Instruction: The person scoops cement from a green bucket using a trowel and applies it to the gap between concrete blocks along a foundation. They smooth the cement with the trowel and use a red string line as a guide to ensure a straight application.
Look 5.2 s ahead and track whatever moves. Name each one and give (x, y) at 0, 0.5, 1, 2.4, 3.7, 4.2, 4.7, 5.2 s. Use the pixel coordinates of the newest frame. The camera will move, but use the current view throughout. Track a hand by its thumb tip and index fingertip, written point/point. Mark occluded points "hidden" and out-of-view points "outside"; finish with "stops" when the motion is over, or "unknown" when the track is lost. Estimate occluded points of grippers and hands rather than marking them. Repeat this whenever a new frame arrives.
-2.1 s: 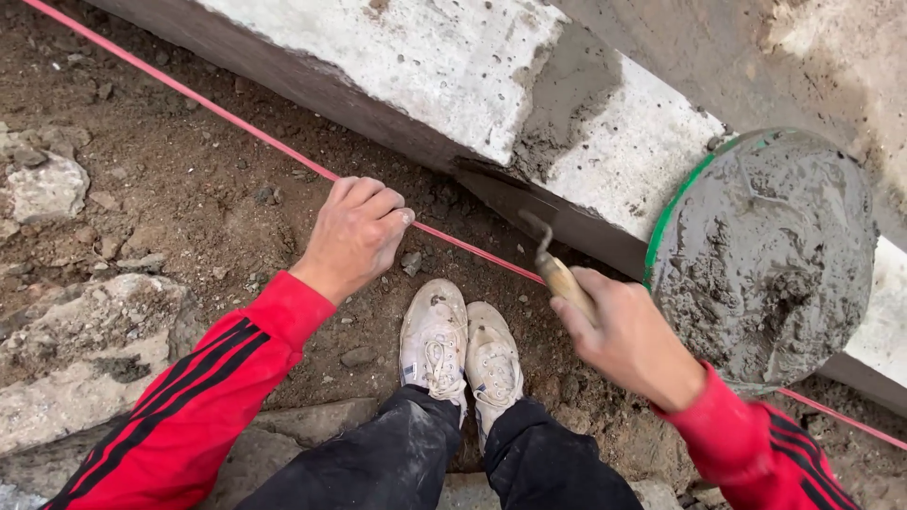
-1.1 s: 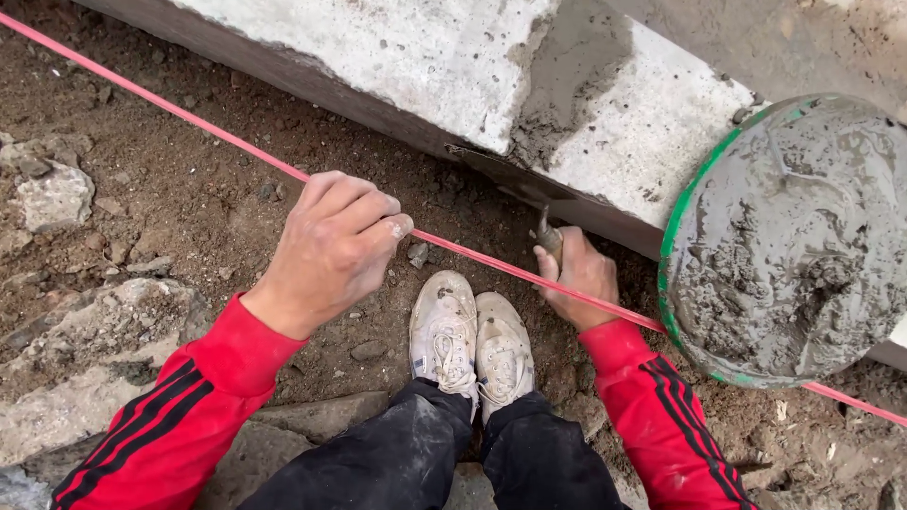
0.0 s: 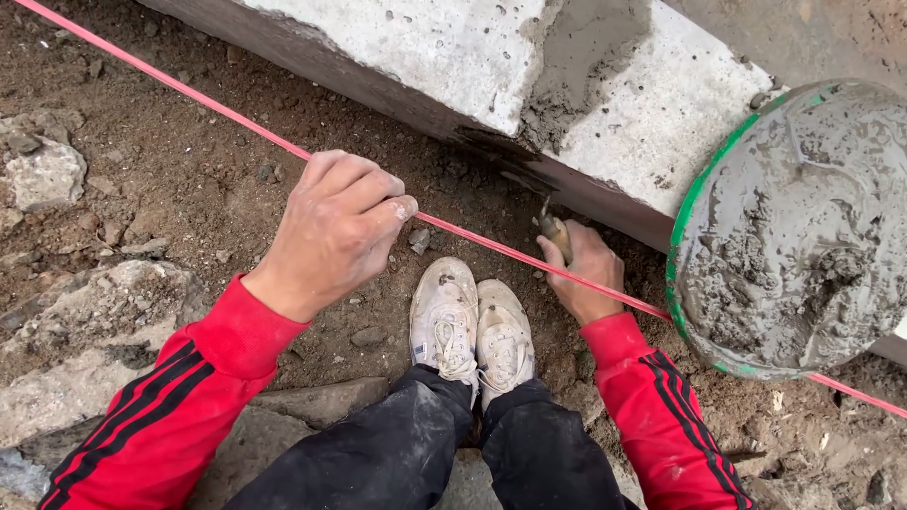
steel trowel with wooden handle: (541, 201) (586, 256) (545, 212) (540, 234) (551, 249) (558, 225) (558, 246) (573, 235)
right hand: (541, 244)/(552, 240) (581, 291)/(590, 291) (548, 251)/(558, 247) (553, 276)/(558, 278) (570, 288)/(582, 270) (556, 266)/(565, 254) (557, 281)/(566, 290) (571, 274)/(575, 284)

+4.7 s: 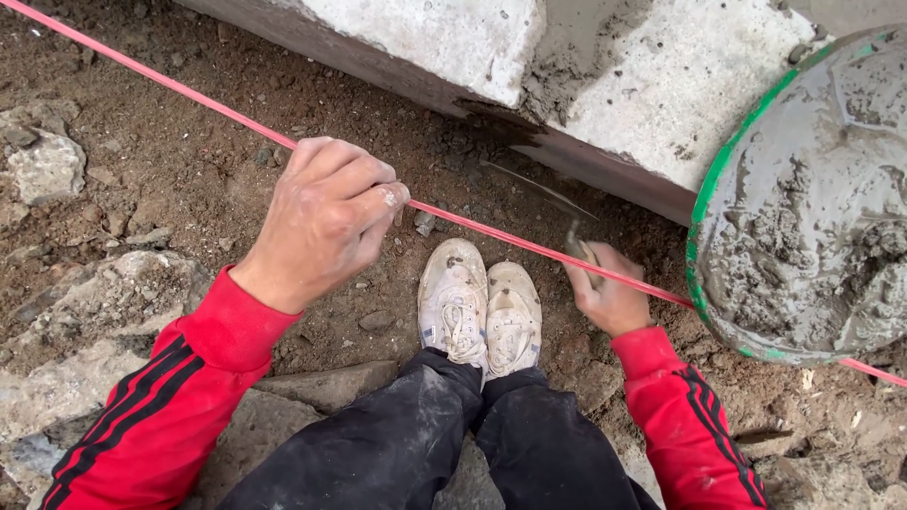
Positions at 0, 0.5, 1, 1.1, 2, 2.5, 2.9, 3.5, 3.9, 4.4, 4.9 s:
steel trowel with wooden handle: (570, 222) (586, 210) (560, 214) (559, 214) (539, 229) (536, 203) (525, 201) (558, 206) (582, 203) (572, 198) (588, 215)
right hand: (569, 259)/(579, 268) (583, 252)/(589, 261) (575, 256)/(573, 253) (575, 255)/(572, 250) (565, 267)/(571, 265) (558, 250)/(561, 233) (547, 241)/(556, 224) (568, 246)/(579, 232) (586, 249)/(596, 234) (574, 237)/(585, 233) (579, 263)/(596, 286)

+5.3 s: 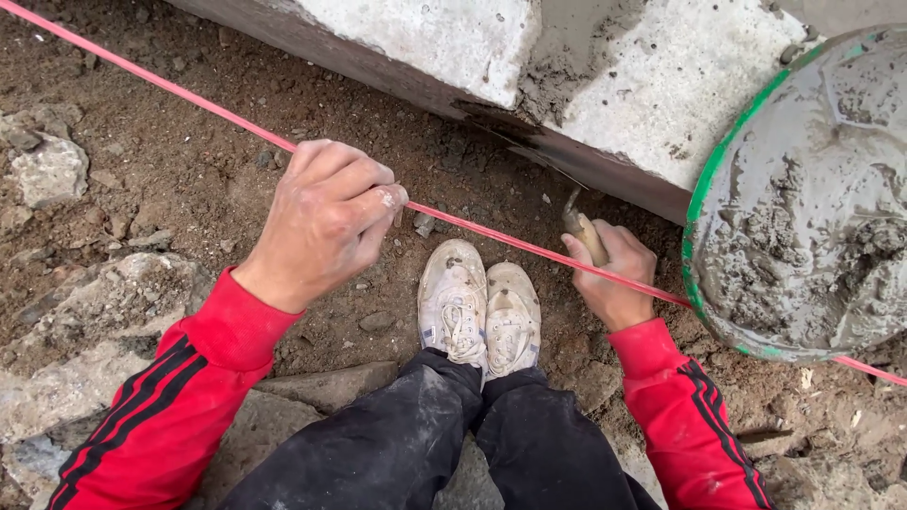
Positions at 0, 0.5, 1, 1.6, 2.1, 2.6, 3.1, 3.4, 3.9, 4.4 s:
steel trowel with wooden handle: (570, 195) (562, 220) (574, 197) (528, 188) (542, 184) (567, 194) (514, 191) (525, 190) (583, 224) (532, 311)
red string line: (421, 208) (377, 192) (382, 193) (412, 194) (371, 198) (363, 199) (388, 192) (395, 191) (370, 220) (528, 256)
right hand: (572, 237)/(584, 241) (568, 257)/(584, 280) (579, 241)/(588, 249) (539, 230)/(553, 228) (547, 227)/(566, 218) (561, 243)/(570, 239) (534, 236)/(543, 226) (535, 230)/(547, 229) (579, 249)/(585, 280) (561, 378)/(577, 371)

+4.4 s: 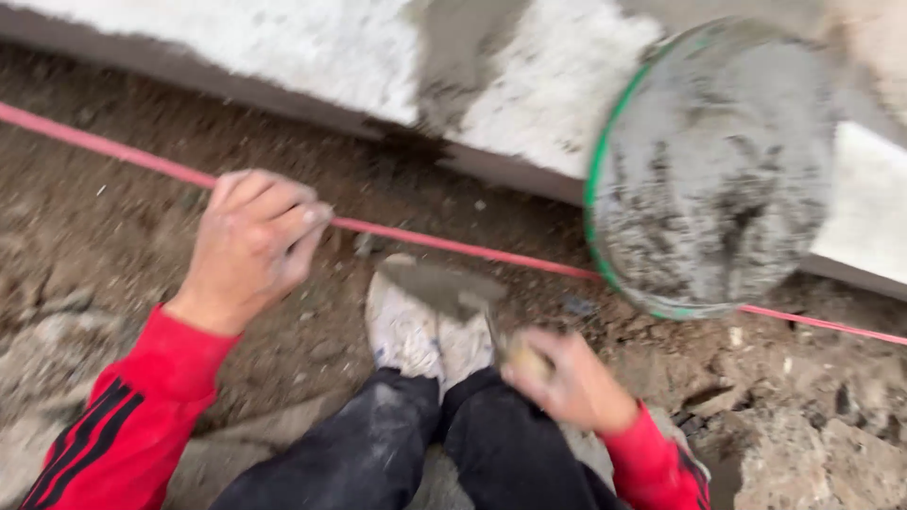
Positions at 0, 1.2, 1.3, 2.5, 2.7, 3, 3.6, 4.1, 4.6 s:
steel trowel with wooden handle: (472, 307) (728, 324) (741, 336) (494, 271) (514, 253) (443, 207) (454, 209) (458, 203) (451, 188)
red string line: (383, 231) (465, 234) (463, 238) (289, 214) (281, 199) (248, 151) (248, 151) (251, 123) (261, 143)
left hand: (317, 215)/(323, 220) (316, 223)/(320, 215) (316, 222)/(320, 215) (321, 210)/(316, 214) (325, 196)/(326, 189) (326, 175)/(336, 144) (339, 204)/(341, 199) (280, 83)/(290, 123) (291, 117)/(297, 138)
right hand: (507, 366)/(522, 357) (686, 376)/(724, 371) (687, 375)/(727, 376) (520, 337)/(483, 343) (531, 328)/(503, 359) (462, 261)/(449, 306) (474, 256)/(450, 303) (476, 250)/(457, 289) (474, 235)/(451, 280)

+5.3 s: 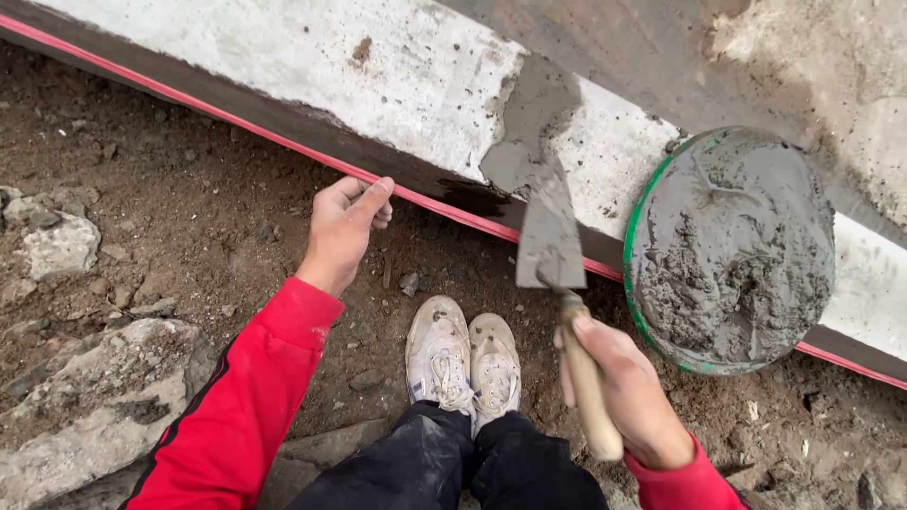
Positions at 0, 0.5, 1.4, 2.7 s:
steel trowel with wooden handle: (556, 276) (537, 255) (521, 261) (520, 254)
red string line: (428, 203) (422, 195) (409, 200) (424, 202)
right hand: (580, 311)/(548, 351) (560, 298)/(533, 336) (539, 307)/(521, 338) (525, 306)/(523, 329)

